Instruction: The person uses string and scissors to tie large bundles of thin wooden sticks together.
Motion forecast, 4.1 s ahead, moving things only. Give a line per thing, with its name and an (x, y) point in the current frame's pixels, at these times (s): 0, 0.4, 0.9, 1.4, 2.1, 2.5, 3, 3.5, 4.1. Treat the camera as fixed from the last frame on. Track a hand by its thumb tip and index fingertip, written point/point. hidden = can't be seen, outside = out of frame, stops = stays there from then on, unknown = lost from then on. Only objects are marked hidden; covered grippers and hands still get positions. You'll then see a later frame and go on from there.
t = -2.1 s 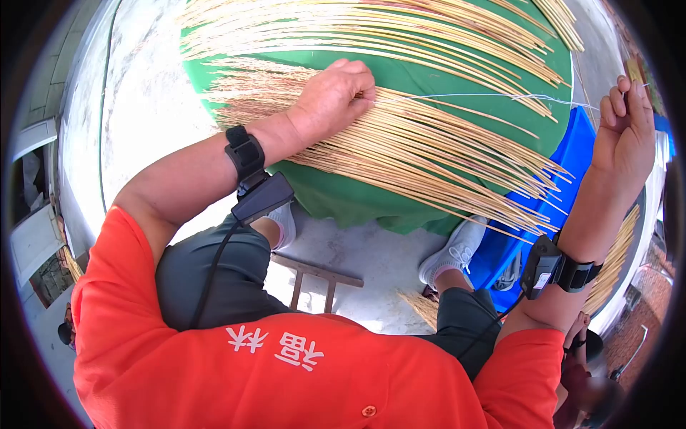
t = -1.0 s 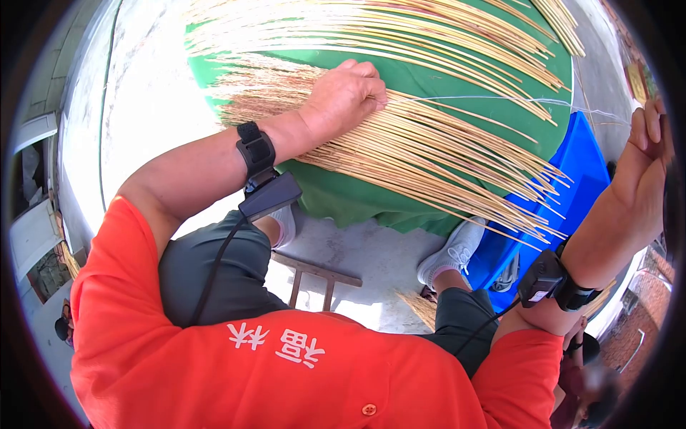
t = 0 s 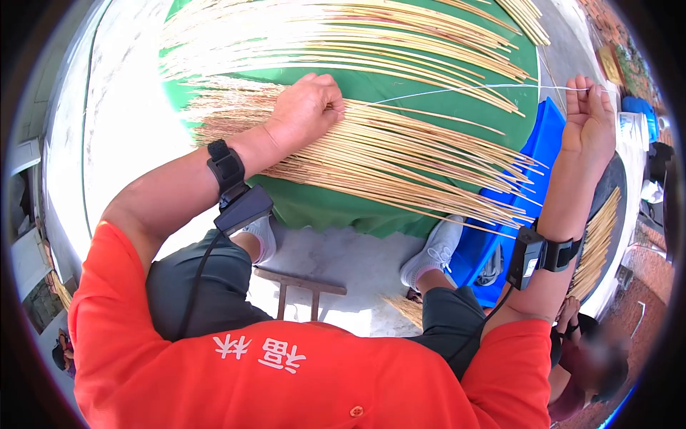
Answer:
white string: (472, 87) (468, 89) (438, 147) (441, 148) (437, 114) (441, 110) (440, 145) (454, 124) (447, 106)
black-handled scissors: hidden hidden hidden hidden (469, 304) (460, 291) (483, 308) (515, 332) (466, 194)
left hand: (333, 112)/(327, 110) (337, 109)/(331, 106) (342, 101)/(333, 98) (343, 102)/(335, 100) (338, 85)/(334, 86) (349, 90)/(344, 90) (365, 90)/(357, 90) (373, 60)/(367, 61) (369, 66)/(363, 72)
right hand: (588, 85)/(590, 85) (588, 92)/(587, 93) (498, 103)/(497, 100) (599, 178)/(593, 163) (458, 317)/(456, 316) (456, 289)/(457, 295) (472, 288)/(477, 290) (497, 316)/(508, 310) (462, 237)/(490, 209)

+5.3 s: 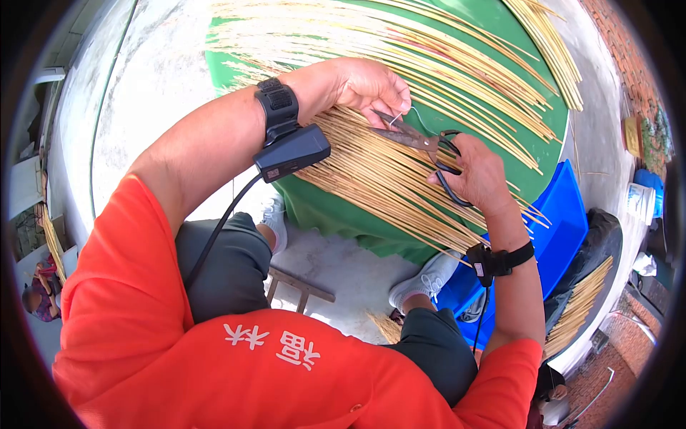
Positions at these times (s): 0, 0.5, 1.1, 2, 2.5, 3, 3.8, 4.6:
white string: (418, 117) (420, 116) (418, 117) (417, 121) (415, 123) (426, 137) (453, 150) (447, 137)
black-handled scissors: (427, 145) (423, 139) (417, 139) (415, 142) (426, 149) (425, 153) (437, 158) (442, 153)
left hand: (410, 106)/(408, 108) (415, 108)/(412, 109) (412, 111)/(412, 109) (410, 116)/(410, 114) (410, 111)/(409, 112) (410, 113)/(418, 111) (397, 86)/(414, 62) (418, 124)/(420, 123)
right hand: (428, 177)/(456, 145) (423, 170)/(446, 133) (418, 168)/(445, 136) (412, 173)/(442, 142) (425, 179)/(448, 138) (420, 184)/(448, 156) (450, 166)/(440, 192) (463, 162)/(430, 178)

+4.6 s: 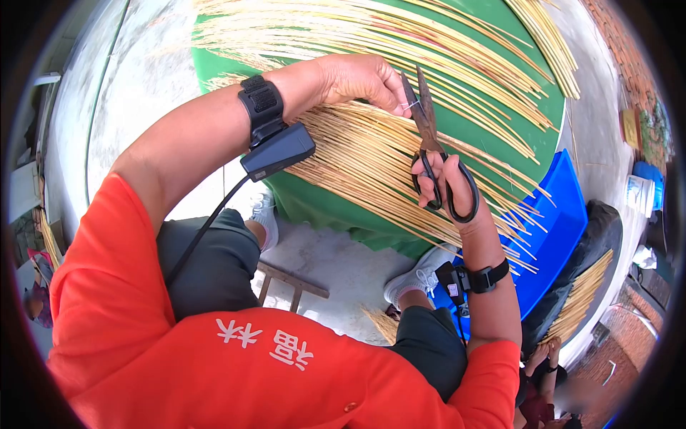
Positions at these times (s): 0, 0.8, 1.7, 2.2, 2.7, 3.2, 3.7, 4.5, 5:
white string: (434, 123) (441, 138) (434, 132) (470, 244) (438, 237) (401, 147) (377, 122) (503, 293) (466, 388)
black-handled scissors: (430, 140) (434, 169) hidden hidden hidden hidden hidden hidden hidden
left hand: (403, 111)/(406, 110) (401, 99)/(406, 98) (475, 19)/(469, 26) (518, 221)/(506, 211) (412, 172)/(439, 177) (336, 124)/(375, 129) (328, 144)/(367, 155) (412, 197)/(383, 96) (514, 378)/(528, 360)
right hand: (452, 149)/(418, 167) (452, 186)/(433, 194) (422, 328)/(415, 334) (467, 339)/(463, 335) (535, 417)/(541, 393) (439, 147)/(445, 147) (407, 117)/(428, 118) (550, 318)/(540, 313) (540, 386)/(528, 382)

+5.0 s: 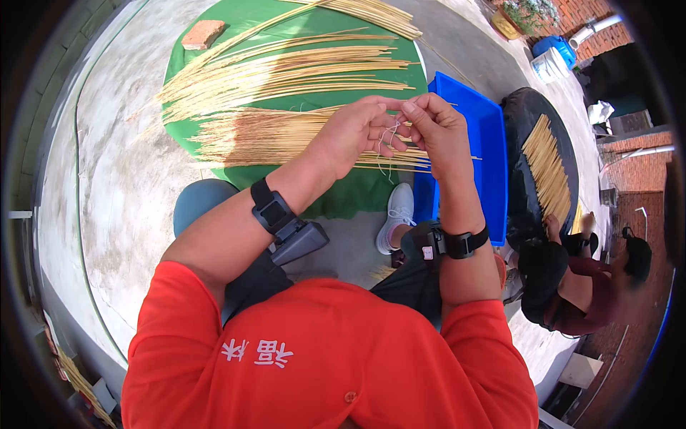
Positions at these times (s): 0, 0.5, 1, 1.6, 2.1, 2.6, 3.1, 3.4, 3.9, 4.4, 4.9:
white string: (388, 142) (398, 134) (395, 128) (398, 123) (393, 129) (396, 130) (390, 134) (388, 123) (368, 119) (367, 122) (355, 123)
left hand: (387, 105)/(404, 108) (400, 122)/(402, 128) (381, 109)/(390, 132) (380, 134)/(383, 140) (379, 140)/(380, 146) (368, 146)/(368, 151) (332, 152)/(333, 157) (310, 115)/(313, 121) (318, 91)/(326, 92) (347, 119)/(353, 95) (338, 115)/(343, 94)
right hand: (409, 99)/(407, 108) (427, 96)/(424, 105) (433, 90)/(426, 100) (432, 89)/(426, 95) (429, 90)/(424, 94) (434, 89)/(429, 93) (499, 104)/(494, 105) (476, 98)/(472, 99) (384, 114)/(386, 119) (371, 125)/(368, 113) (362, 125)/(362, 122)

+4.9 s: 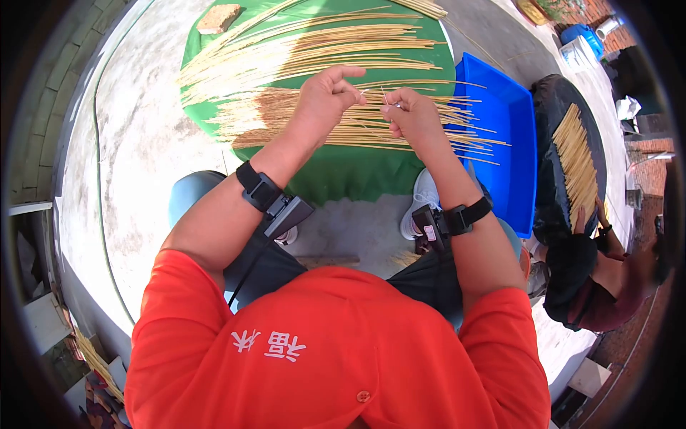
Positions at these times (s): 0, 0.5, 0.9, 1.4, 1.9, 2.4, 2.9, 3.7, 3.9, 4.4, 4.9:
white string: (377, 101) (332, 93) (331, 117) (345, 121) (353, 122) (343, 122) (346, 125) (344, 125) (331, 128) (349, 154) (373, 116)
left hand: (358, 92)/(363, 70) (316, 116)/(317, 97) (324, 113)/(327, 94) (335, 117)/(343, 104) (348, 123)/(346, 126) (335, 114)/(335, 115) (336, 117)/(335, 119) (316, 126)/(317, 126) (314, 132)/(316, 132) (317, 176)/(324, 178) (314, 156)/(327, 146)
right hand: (385, 103)/(385, 100) (340, 103)/(342, 105) (334, 114)/(333, 113) (349, 119)/(352, 122) (353, 115)/(352, 118) (343, 127)/(349, 127) (342, 121)/(352, 119) (342, 110)/(340, 108) (340, 114)/(342, 114) (343, 120)/(351, 120) (361, 70)/(367, 73)

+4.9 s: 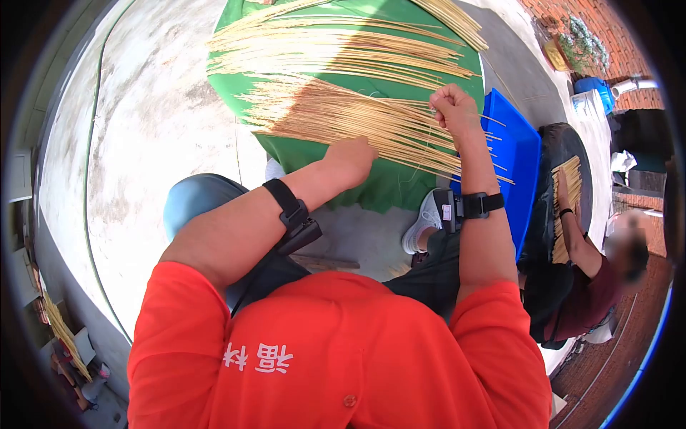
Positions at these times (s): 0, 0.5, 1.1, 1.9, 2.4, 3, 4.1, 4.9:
white string: (429, 142) (557, 196) (532, 151) (554, 157) (553, 157) (555, 158) (563, 234) (559, 236)
left hand: (360, 165)/(372, 156) (363, 122)/(369, 99) (371, 89)/(358, 86) (400, 115)/(397, 87) (398, 125)/(397, 95) (397, 121)/(393, 90) (407, 173)/(417, 131) (402, 136)/(401, 117)
right hand: (430, 95)/(434, 99) (558, 143)/(553, 142) (542, 140)/(535, 142) (567, 152)/(562, 151) (566, 152)/(561, 149) (563, 156)/(560, 157) (562, 156)/(560, 159) (563, 159)/(561, 163)

